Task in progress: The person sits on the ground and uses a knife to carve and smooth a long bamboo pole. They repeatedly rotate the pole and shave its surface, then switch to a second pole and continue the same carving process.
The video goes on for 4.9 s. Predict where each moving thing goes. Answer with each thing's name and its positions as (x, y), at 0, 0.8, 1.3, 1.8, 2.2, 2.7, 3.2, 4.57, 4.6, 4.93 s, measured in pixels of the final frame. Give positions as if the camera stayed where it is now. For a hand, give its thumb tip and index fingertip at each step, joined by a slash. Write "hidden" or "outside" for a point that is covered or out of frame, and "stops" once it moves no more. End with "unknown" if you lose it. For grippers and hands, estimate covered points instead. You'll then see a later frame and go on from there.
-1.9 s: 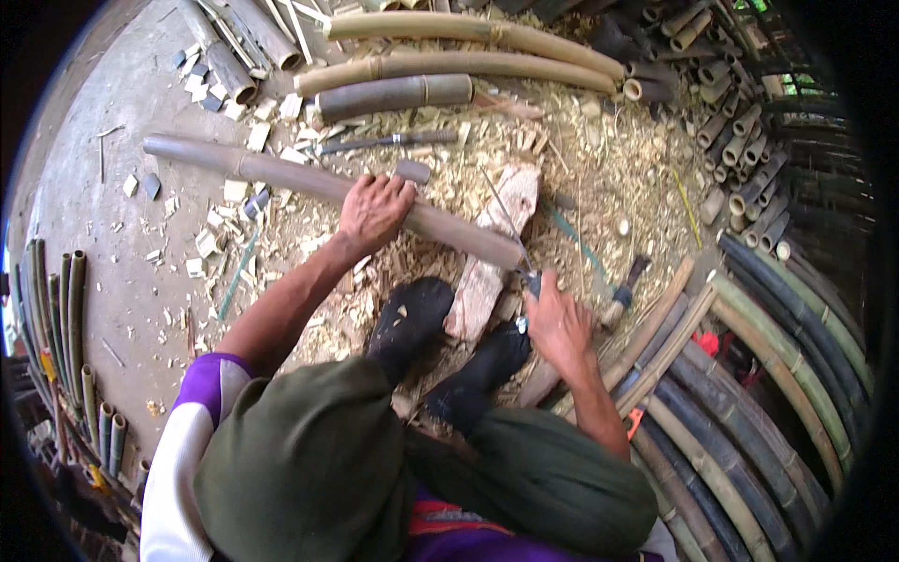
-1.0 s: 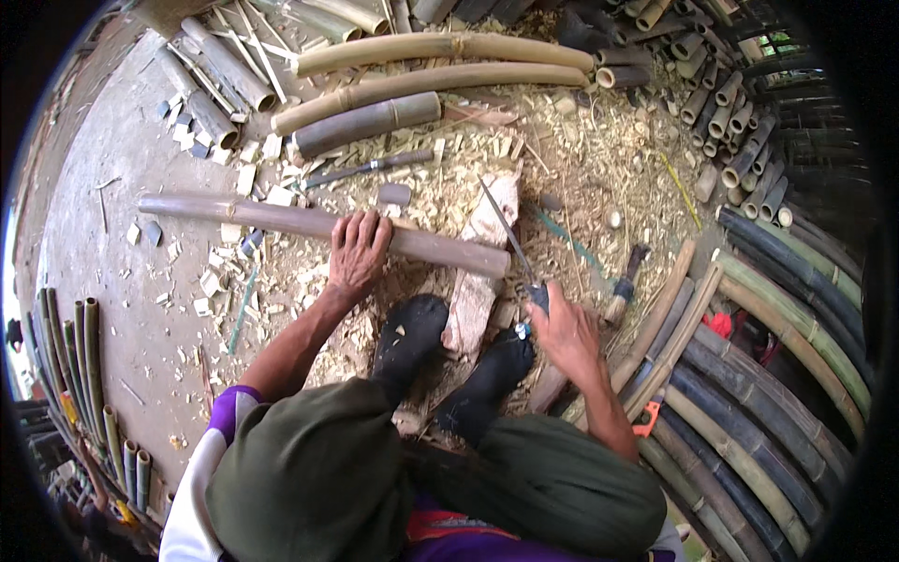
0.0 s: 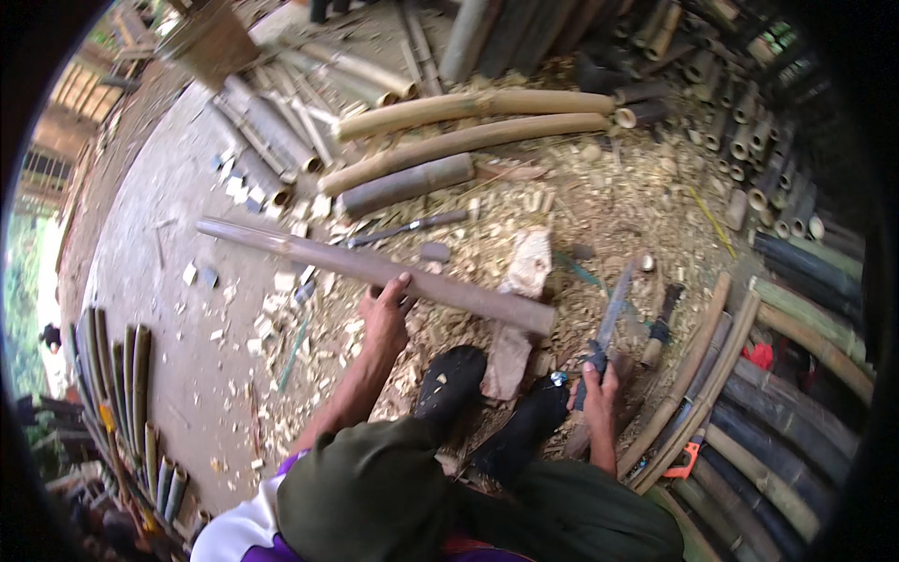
long brown bamboo pole: (377, 271) (572, 279) (556, 291) (560, 296) (554, 299) (553, 298) (546, 297) (555, 301) stops
dark-handled carving knife: (608, 323) (645, 310) (606, 278) (663, 273) (592, 297) (576, 308) (645, 276) (572, 300) (603, 302) (606, 276)
left hand: (402, 277)/(395, 273) (476, 363)/(461, 339) (482, 369)/(462, 347) (481, 378)/(464, 356) (475, 378)/(465, 370) (476, 374)/(463, 367) (468, 381)/(453, 368) (476, 387)/(461, 378) (478, 388)/(462, 378) (479, 379)/(470, 376)
right hand: (589, 360)/(586, 358) (640, 321)/(626, 323) (603, 305)/(612, 311) (650, 292)/(651, 305) (603, 306)/(614, 310) (601, 312)/(615, 313) (643, 301)/(642, 314) (607, 321)/(617, 316) (618, 314)/(626, 315) (608, 310)/(620, 314)

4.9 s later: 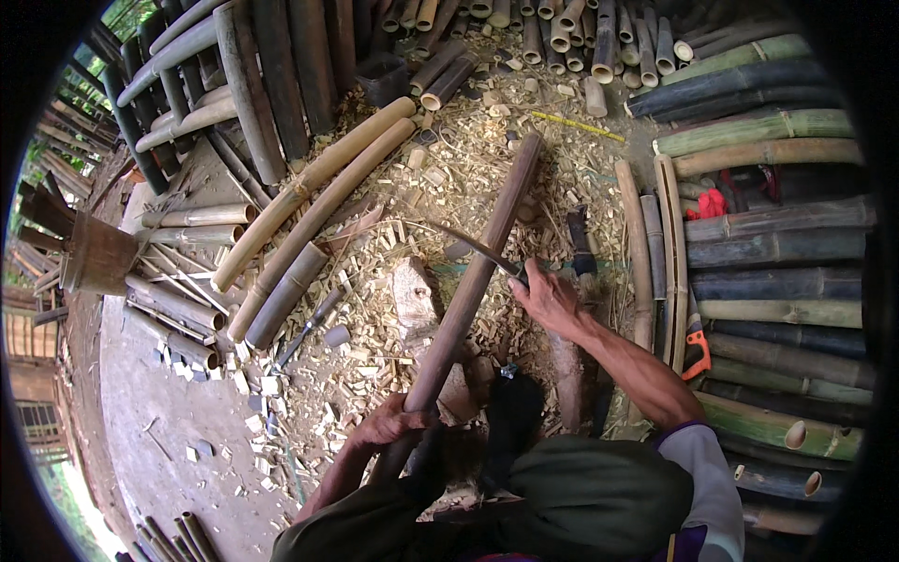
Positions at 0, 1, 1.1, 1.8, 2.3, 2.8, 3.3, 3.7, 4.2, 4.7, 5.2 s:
long brown bamboo pole: (461, 309) (457, 311) (458, 312) (461, 318) (464, 314) (428, 236) (448, 248) (569, 224) (611, 231) stops
dark-handled carving knife: (492, 256) (457, 272) (457, 275) (481, 290) (470, 296) (565, 304) (607, 233) (602, 250) stops
notched wooden block: (427, 339) (427, 339) (427, 339) (427, 339) (427, 339) (427, 339) (427, 339) (427, 339) (427, 339) (428, 323) (456, 275)
left hand: (430, 418)/(427, 417) (423, 427)/(413, 422) (425, 430)/(417, 425) (429, 433)/(421, 426) (428, 428)/(426, 425) (422, 349)/(408, 333) (448, 332)/(440, 327) (466, 336)/(468, 294) (379, 327)/(377, 321) (449, 380)/(450, 359) (343, 314)/(334, 292)
right hand: (514, 283)/(530, 278) (506, 300)/(477, 247) (508, 302)/(479, 250) (512, 313)/(526, 300) (510, 309)/(523, 289) (552, 310)/(562, 299) (586, 263)/(613, 242) (570, 313)/(593, 280) (517, 343)/(535, 311) (480, 381)/(481, 322) (509, 283)/(502, 237)

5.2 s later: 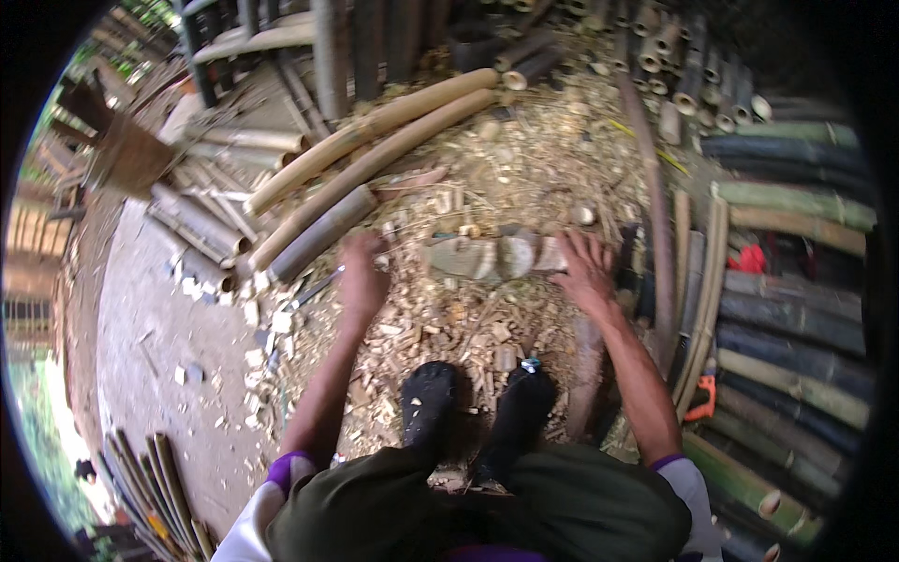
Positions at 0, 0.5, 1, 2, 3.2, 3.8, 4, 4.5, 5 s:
short gray-brown bamboo tube: (322, 232) (329, 205) (469, 302) (522, 296) (514, 296) (507, 284) (508, 283) (507, 287) (511, 301)
shiny-bladed knife: (635, 400) (635, 400) (635, 400) (621, 406) (570, 369) (568, 369) (569, 369) (564, 368) (573, 323)
left hand: (385, 265)/(381, 241) (311, 239)/(292, 212) (463, 327)/(462, 306) (515, 313)/(512, 300) (509, 317)/(516, 297) (504, 316)/(477, 287) (501, 317)/(476, 287) (520, 303)/(494, 287) (514, 306)/(522, 304)
right hand: (554, 279)/(559, 232) (545, 273)/(552, 228) (624, 334)/(625, 333) (605, 413)/(618, 408) (552, 381)/(552, 375) (551, 383)/(552, 375) (552, 383)/(552, 375) (548, 382)/(550, 375) (553, 328)/(553, 325)

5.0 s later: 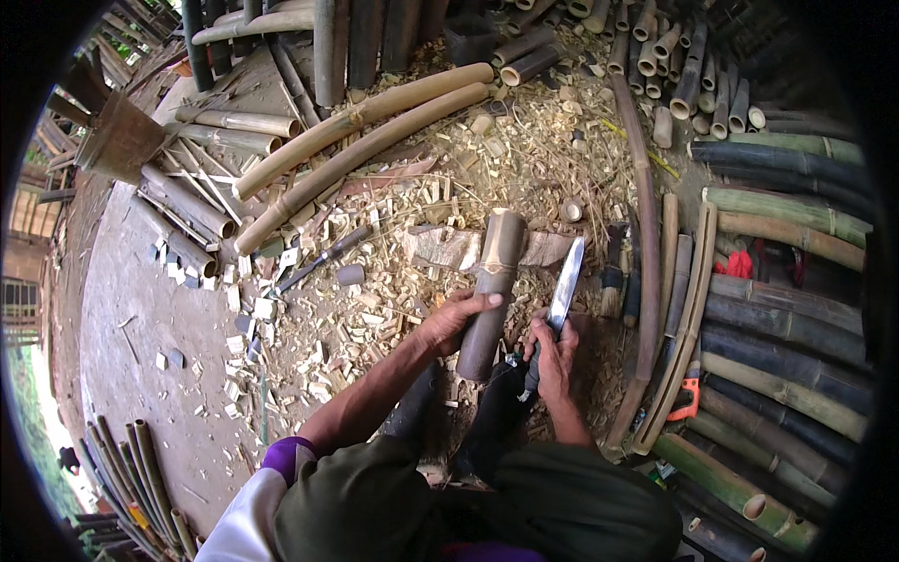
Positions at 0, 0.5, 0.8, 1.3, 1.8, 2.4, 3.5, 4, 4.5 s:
long brown bamboo pole: (650, 253) (650, 253) (650, 253) (650, 253) (650, 253) (650, 253) (607, 192) (696, 344) (688, 329)
notched wooden block: (492, 247) (492, 247) (492, 247) (496, 247) (498, 219) stops
short gray-brown bamboo tube: (492, 294) (476, 289) (483, 296) (498, 277) (501, 249) stops
shiny-bladed knife: (555, 316) (535, 338) (523, 337) (533, 311) (522, 283) (582, 296) (695, 378) (600, 286) (572, 246)
left hand: (494, 299)/(502, 297) (486, 295)/(490, 285) (485, 291)/(497, 288) (443, 266)/(442, 214) (448, 235)/(454, 185) (485, 290)/(464, 266) (541, 136)/(563, 109) (757, 461)/(779, 415) (723, 367)/(739, 315)
right hand: (534, 323)/(534, 320) (515, 345)/(515, 338) (503, 351)/(502, 344) (495, 328)/(514, 319) (493, 299)/(517, 297) (561, 310)/(562, 309) (697, 361)/(688, 342) (560, 314)/(589, 265) (541, 301)/(552, 249)

